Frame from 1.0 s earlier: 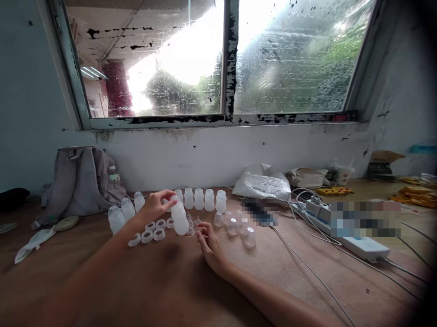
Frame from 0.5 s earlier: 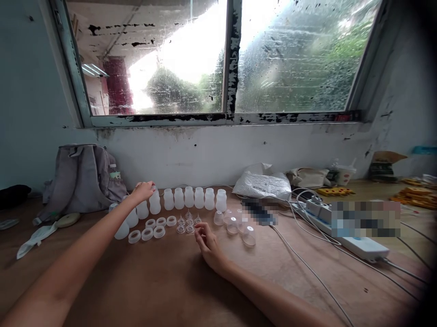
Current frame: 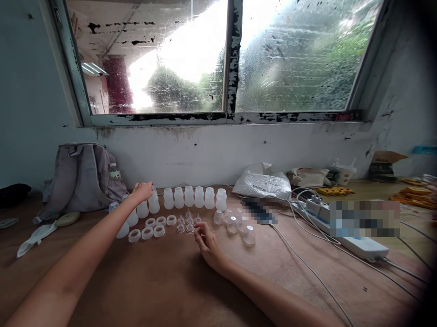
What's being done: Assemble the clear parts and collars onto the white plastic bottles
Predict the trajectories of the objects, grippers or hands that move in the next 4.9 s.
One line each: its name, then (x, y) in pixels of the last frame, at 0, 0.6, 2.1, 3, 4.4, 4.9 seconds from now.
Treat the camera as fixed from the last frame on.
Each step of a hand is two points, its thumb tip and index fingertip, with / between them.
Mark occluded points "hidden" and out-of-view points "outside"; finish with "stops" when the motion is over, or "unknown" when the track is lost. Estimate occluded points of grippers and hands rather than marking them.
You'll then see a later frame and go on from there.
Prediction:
white collar ring: (159, 231) (159, 231) (177, 242) (177, 248) (190, 245) (187, 243)
clear silicone nipple: (190, 227) (190, 227) (179, 253) (177, 246) (188, 247) (185, 245)
left hand: (152, 189)/(152, 186) (162, 202)/(162, 199) (178, 247)/(178, 239) (179, 240)/(178, 244) (191, 256)/(191, 248) (186, 244)/(187, 241)
right hand: (196, 233)/(194, 230) (196, 235)/(192, 231) (187, 265)/(175, 259) (192, 251)/(185, 248) (193, 245)/(195, 243) (189, 245)/(188, 240)

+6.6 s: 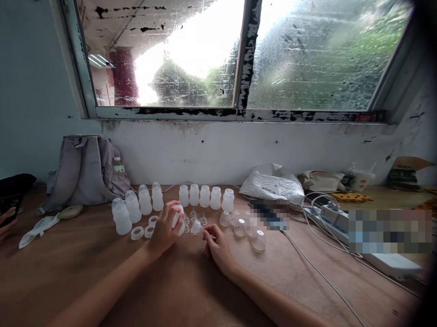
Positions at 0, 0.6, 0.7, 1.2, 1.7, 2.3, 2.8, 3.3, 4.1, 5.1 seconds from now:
white plastic bottle: (178, 221) (183, 235) (181, 231) (179, 238) (180, 241) (185, 246) (188, 244) (182, 243) (176, 241) (178, 246)
white collar ring: (195, 227) (199, 226) (200, 223) (195, 232) (195, 236) (201, 242) (201, 237) (196, 232) (194, 234) (196, 242)
clear silicone nipple: (201, 231) (204, 227) (206, 224) (202, 229) (202, 234) (205, 239) (207, 234) (202, 227) (201, 230) (203, 238)
clear dome cap: (240, 228) (240, 228) (240, 228) (240, 228) (240, 228) (240, 228) (240, 228) (233, 232) (205, 230) (203, 239)
left hand: (181, 216)/(183, 213) (188, 243)/(185, 227) (182, 239)/(178, 221) (179, 244)/(183, 228) (180, 248)/(185, 231) (186, 257)/(189, 238) (189, 254)/(191, 236) (185, 243)/(186, 237) (179, 238)/(179, 233) (183, 248)/(178, 241)
right hand: (204, 230)/(205, 235) (208, 227)/(208, 229) (210, 225)/(211, 225) (208, 229)/(207, 231) (202, 237)/(200, 225) (200, 239)/(199, 238) (202, 236)/(200, 231) (231, 226)/(234, 223) (210, 224)/(209, 229) (206, 233)/(209, 237)

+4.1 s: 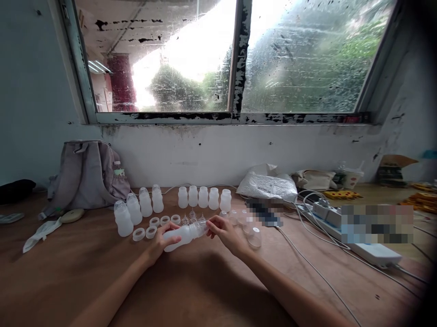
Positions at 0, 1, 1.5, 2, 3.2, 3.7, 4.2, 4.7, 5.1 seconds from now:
white plastic bottle: (177, 239) (179, 243) (193, 241) (196, 241) (168, 200) stops
white collar ring: (193, 232) (195, 239) (201, 227) (195, 225) (167, 190) stops
white collar ring: (175, 219) (175, 219) (175, 219) (175, 219) (175, 219) (176, 220) (184, 230) (194, 245) (194, 247)
clear silicone nipple: (201, 229) (202, 236) (203, 220) (195, 218) hidden (167, 186) stops
clear silicone nipple: (203, 219) (203, 219) (203, 219) (203, 219) (203, 219) (201, 222) (194, 243) (194, 247) (194, 247)
clear dome cap: (204, 228) (202, 236) (203, 221) (196, 220) hidden (167, 187) stops
left hand: (179, 236)/(180, 232) (183, 245)/(179, 240) (198, 249)/(195, 229) (194, 225)/(193, 205) (172, 184)/(171, 179) (178, 228)/(180, 219) (185, 233)/(186, 227) (197, 255)/(200, 238) (198, 250)/(199, 240)
right hand: (208, 222)/(207, 227) (205, 230)/(208, 235) (207, 220)/(204, 217) (208, 224)/(204, 221) (206, 233)/(201, 230) (201, 231)/(198, 220) (200, 246)/(194, 250) (206, 232)/(200, 236) (205, 232)/(200, 237)

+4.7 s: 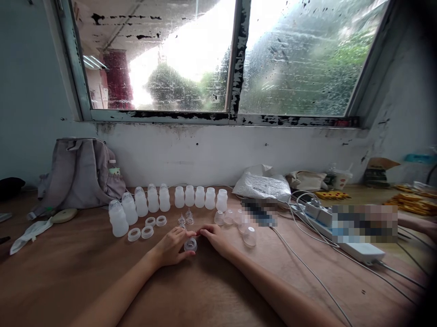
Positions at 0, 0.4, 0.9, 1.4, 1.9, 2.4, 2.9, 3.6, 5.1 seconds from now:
white plastic bottle: (180, 197) (180, 197) (180, 197) (180, 197) (180, 197) (180, 197) (178, 197) (202, 228) (203, 231)
white collar ring: (190, 244) (190, 246) (190, 239) (194, 236) (195, 239) (193, 234) (166, 215) (172, 217) (187, 226)
clear silicone nipple: (190, 246) (190, 246) (188, 240) (193, 237) (193, 240) (189, 233) (161, 217) (168, 219) (181, 224)
left hand: (193, 254)/(196, 237) (194, 249)/(196, 239) (188, 229)/(190, 230) (192, 237)/(195, 232) (194, 241)/(195, 237) (190, 230)/(190, 232) (165, 214)/(165, 216) (169, 217)/(170, 221) (184, 226)/(184, 222)
right hand: (202, 231)/(197, 235) (201, 231)/(197, 236) (193, 240)/(193, 236) (197, 236)/(198, 234) (198, 238)/(198, 236) (195, 234)/(195, 234) (182, 196)/(181, 187) (201, 225)/(203, 210) (203, 239)/(202, 222)

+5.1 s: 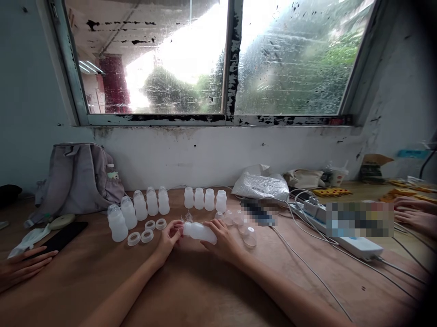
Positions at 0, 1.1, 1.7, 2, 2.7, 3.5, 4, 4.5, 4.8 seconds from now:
white plastic bottle: (203, 233) (199, 238) (206, 243) (197, 234) (184, 242) (189, 248) (189, 252) (190, 249) (192, 246)
white collar ring: (187, 229) (184, 232) (190, 237) (188, 218) (188, 223) (202, 236) (203, 242) (202, 242) (204, 238)
clear silicone nipple: (181, 227) (179, 230) (184, 234) (184, 210) (191, 215) (207, 231) (209, 238) hidden hidden
clear dome cap: (219, 218) (219, 218) (219, 218) (219, 218) (219, 223) (210, 230) (209, 239) (208, 238) (208, 234)
left hand: (184, 229)/(184, 225) (183, 227)/(183, 224) (189, 232)/(186, 220) (190, 234)/(194, 229) (187, 231)/(192, 230) (197, 247)/(196, 235) (198, 251)/(198, 239) (197, 252)/(198, 239) (194, 255)/(197, 233)
right hand: (204, 241)/(201, 225) (199, 246)/(200, 233) (207, 232)/(201, 242) (204, 231)/(196, 232) (219, 221)/(221, 212) (210, 224)/(213, 227) (208, 229)/(212, 237) (205, 230)/(207, 238) (203, 231)/(205, 237)

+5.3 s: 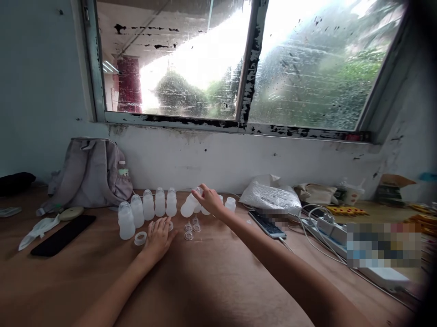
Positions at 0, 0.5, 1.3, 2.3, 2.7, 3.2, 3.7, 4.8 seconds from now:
white collar ring: (196, 194) (182, 194) stops
white collar ring: (169, 225) (173, 234) (183, 237) (184, 244) (184, 245) (189, 240) (189, 241) (187, 243)
clear silicone nipple: (189, 235) (189, 235) (190, 236) (187, 246) (184, 245) (187, 239) (188, 241) (185, 245)
clear dome cap: (199, 191) (183, 191) stops
left hand: (175, 230)/(173, 217) (177, 238)/(177, 236) (185, 242)/(186, 231) (188, 243)/(188, 241) (184, 234)/(186, 240) (191, 240)/(191, 238) (189, 239)/(191, 238) (187, 234)/(190, 236)
right hand: (193, 192)/(198, 192) (178, 191)/(184, 192) (193, 238)/(189, 233) (197, 240)/(189, 232) (188, 246)/(183, 236) (191, 240)/(190, 236) (191, 240)/(190, 237) (189, 243)/(186, 240)

